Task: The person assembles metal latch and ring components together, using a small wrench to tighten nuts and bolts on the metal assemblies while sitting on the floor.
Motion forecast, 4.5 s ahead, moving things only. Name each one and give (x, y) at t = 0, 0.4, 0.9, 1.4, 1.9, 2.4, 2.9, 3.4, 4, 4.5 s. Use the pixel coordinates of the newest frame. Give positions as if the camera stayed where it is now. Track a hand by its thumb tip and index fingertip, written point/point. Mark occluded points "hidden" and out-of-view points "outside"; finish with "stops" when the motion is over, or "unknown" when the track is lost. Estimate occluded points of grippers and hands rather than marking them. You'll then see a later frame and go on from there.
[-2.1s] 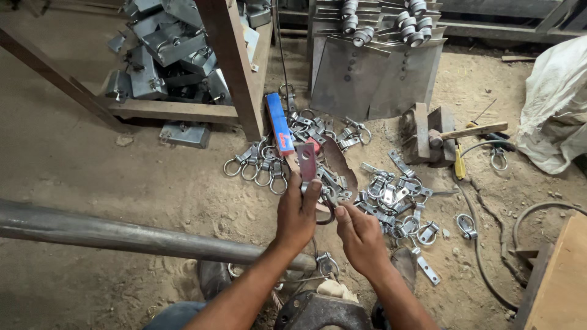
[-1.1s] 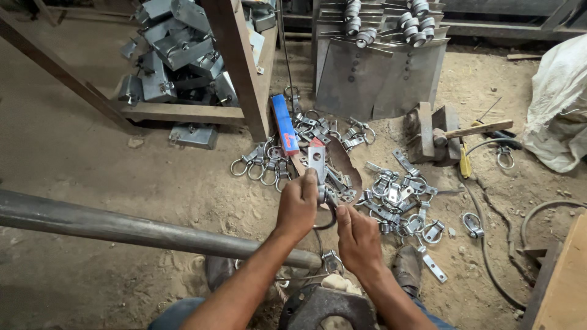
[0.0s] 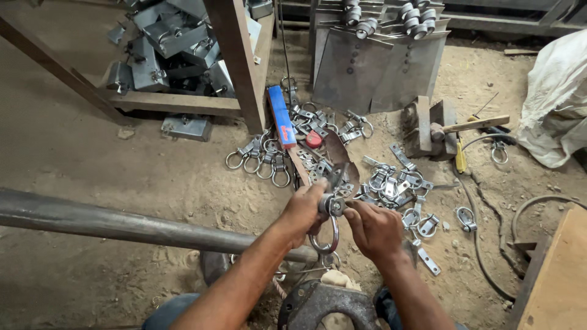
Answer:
steel ring shackle with flat bracket: (328, 207) (321, 186) (331, 178) (337, 172) (339, 188) (327, 180) (343, 183) (336, 189) (328, 182) (324, 179)
small open-ended wrench: (341, 205) (338, 190) (357, 186) (356, 187) (366, 183) (357, 189) (375, 184) (366, 187) (357, 188) (346, 189)
left hand: (322, 180)/(332, 195) (316, 169)/(325, 175) (316, 171)/(326, 171) (327, 193)/(330, 157) (326, 198)/(336, 164) (312, 162)/(320, 170) (322, 175)/(320, 157) (329, 205)/(332, 164) (322, 169)/(334, 174) (316, 169)/(324, 175)
right hand: (348, 209)/(347, 205) (345, 200)/(339, 214) (356, 194)/(348, 209) (354, 200)/(347, 209) (362, 193)/(351, 204) (350, 202)/(343, 213) (368, 191)/(359, 203) (361, 196)/(352, 206) (351, 200)/(344, 214) (345, 205)/(334, 211)

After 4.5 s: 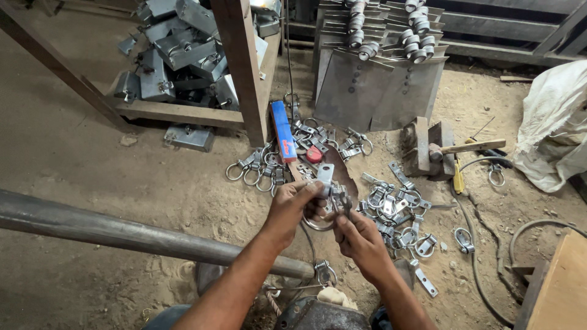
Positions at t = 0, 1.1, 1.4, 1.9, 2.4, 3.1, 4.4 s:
steel ring shackle with flat bracket: (324, 194) (322, 190) (320, 186) (315, 181) (319, 187) (320, 193) (328, 198)
left hand: (317, 185)/(324, 191) (330, 202)/(324, 185) (327, 198)/(317, 177) (322, 191)/(320, 176) (321, 186)/(322, 175) (321, 187)/(326, 193) (330, 197)/(330, 182)
right hand: (343, 221)/(333, 226) (351, 211)/(343, 228) (355, 213)/(344, 225) (361, 207)/(347, 199) (348, 217)/(343, 204) (345, 216)/(342, 205) (348, 213)/(340, 224)

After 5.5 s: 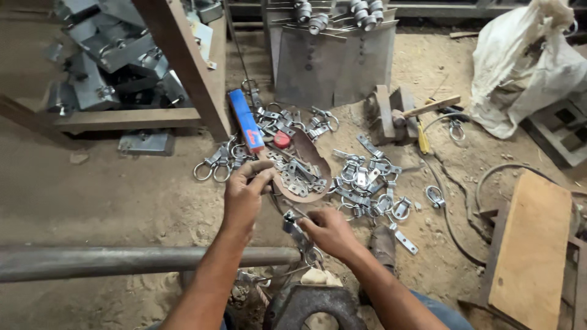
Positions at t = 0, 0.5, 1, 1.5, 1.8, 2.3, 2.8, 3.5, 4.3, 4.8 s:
steel ring shackle with flat bracket: (295, 226) (348, 198) (348, 212) stops
small open-ended wrench: (295, 210) (359, 175) (353, 181) (339, 174) (330, 175) (327, 174) (326, 173) (324, 172) (321, 174) (322, 177)
left hand: (268, 172)/(273, 165) (265, 174)/(271, 168) (257, 180)/(263, 174) (216, 206)/(224, 202) (211, 270)/(221, 269) (216, 310)/(213, 305) (221, 310)/(218, 306) (226, 304)/(208, 300) (225, 304)/(209, 293) (229, 309)/(208, 296)
right hand: (300, 220)/(307, 233) (361, 181)/(357, 184) (355, 181)/(352, 178) (336, 186)/(340, 186) (329, 188)/(333, 186) (326, 186)/(332, 186) (326, 187)/(330, 185) (323, 185)/(328, 183) stops

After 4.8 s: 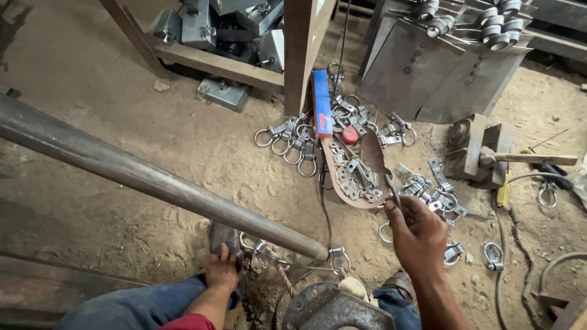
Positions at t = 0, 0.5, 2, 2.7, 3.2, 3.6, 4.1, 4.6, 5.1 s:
small open-ended wrench: (394, 192) (395, 191) (413, 199) (418, 231) (425, 242) (428, 254) (425, 234) (467, 204) (473, 251)
steel ring shackle with flat bracket: (307, 159) (307, 159) (307, 159) (307, 159) (306, 166) (309, 161) (313, 165) (389, 186) (446, 207)
left hand: (246, 273)/(232, 253) (245, 269)/(232, 259) (328, 183)/(323, 181) (303, 187)/(304, 177) (301, 181)/(301, 184) (313, 174)/(298, 162) (311, 175)/(301, 164) (391, 200)/(385, 184) (454, 216)/(442, 196)
right hand: (388, 203)/(393, 203) (389, 203)/(394, 203) (408, 212)/(411, 210) (414, 242)/(417, 239) (419, 253)/(423, 250) (426, 269)/(427, 263) (419, 240)/(423, 237) (465, 220)/(451, 218) (472, 241)/(468, 239)

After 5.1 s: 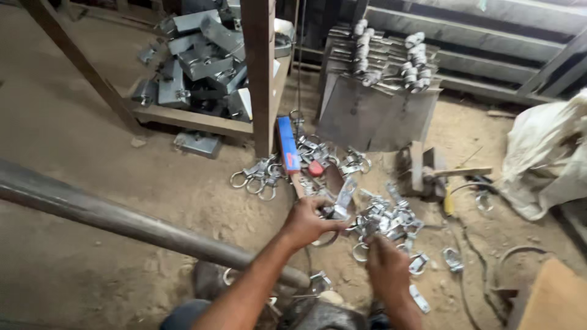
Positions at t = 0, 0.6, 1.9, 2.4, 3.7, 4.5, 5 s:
small open-ended wrench: (377, 243) (362, 212) (348, 217) (334, 224) (317, 216) (322, 221) (326, 223)
steel ring shackle with flat bracket: (337, 215) (352, 216) (338, 231) (315, 229) (302, 210) (305, 217) (308, 219)
left hand: (348, 219)/(338, 204) (346, 226)/(339, 212) (327, 217)/(333, 231) (309, 211)/(314, 227) (286, 192)/(308, 199) (288, 192)/(303, 215) (290, 193)/(304, 225)
right hand: (373, 235)/(371, 233) (356, 217)/(350, 223) (341, 226)/(334, 224) (334, 231)/(335, 225) (324, 227)/(318, 220) (330, 222)/(328, 233) (333, 224)/(337, 238)

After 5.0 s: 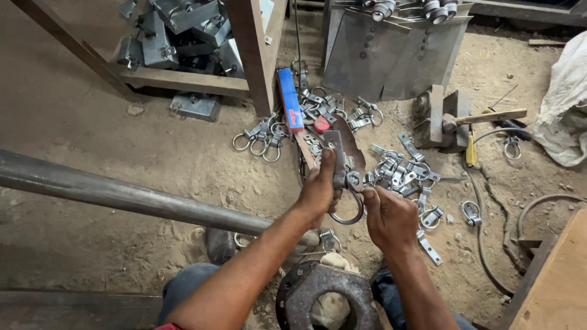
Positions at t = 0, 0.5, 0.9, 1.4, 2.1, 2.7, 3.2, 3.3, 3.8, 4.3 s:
small open-ended wrench: (360, 186) (367, 209) (384, 181) (351, 179) (351, 184) (366, 197) (366, 189) (366, 188) (369, 179) (373, 170)
steel ring shackle with flat bracket: (341, 179) (354, 207) (347, 187) (333, 170) (338, 170) (353, 194) (329, 163) (328, 162) (332, 163) (338, 168)
left hand: (325, 151)/(336, 186) (354, 169)/(344, 212) (338, 157)/(333, 189) (324, 148)/(328, 180) (334, 154)/(331, 183) (355, 166)/(346, 193) (315, 144)/(330, 171) (310, 143)/(327, 169) (299, 139)/(325, 167) (331, 151)/(335, 164)
right hand: (367, 187)/(370, 203) (376, 198)/(379, 208) (391, 183)/(386, 196) (360, 182)/(360, 200) (361, 185)/(364, 201) (371, 194)/(369, 195) (375, 184)/(369, 179) (385, 204)/(385, 201) (379, 202)/(376, 200) (374, 181)/(355, 190)

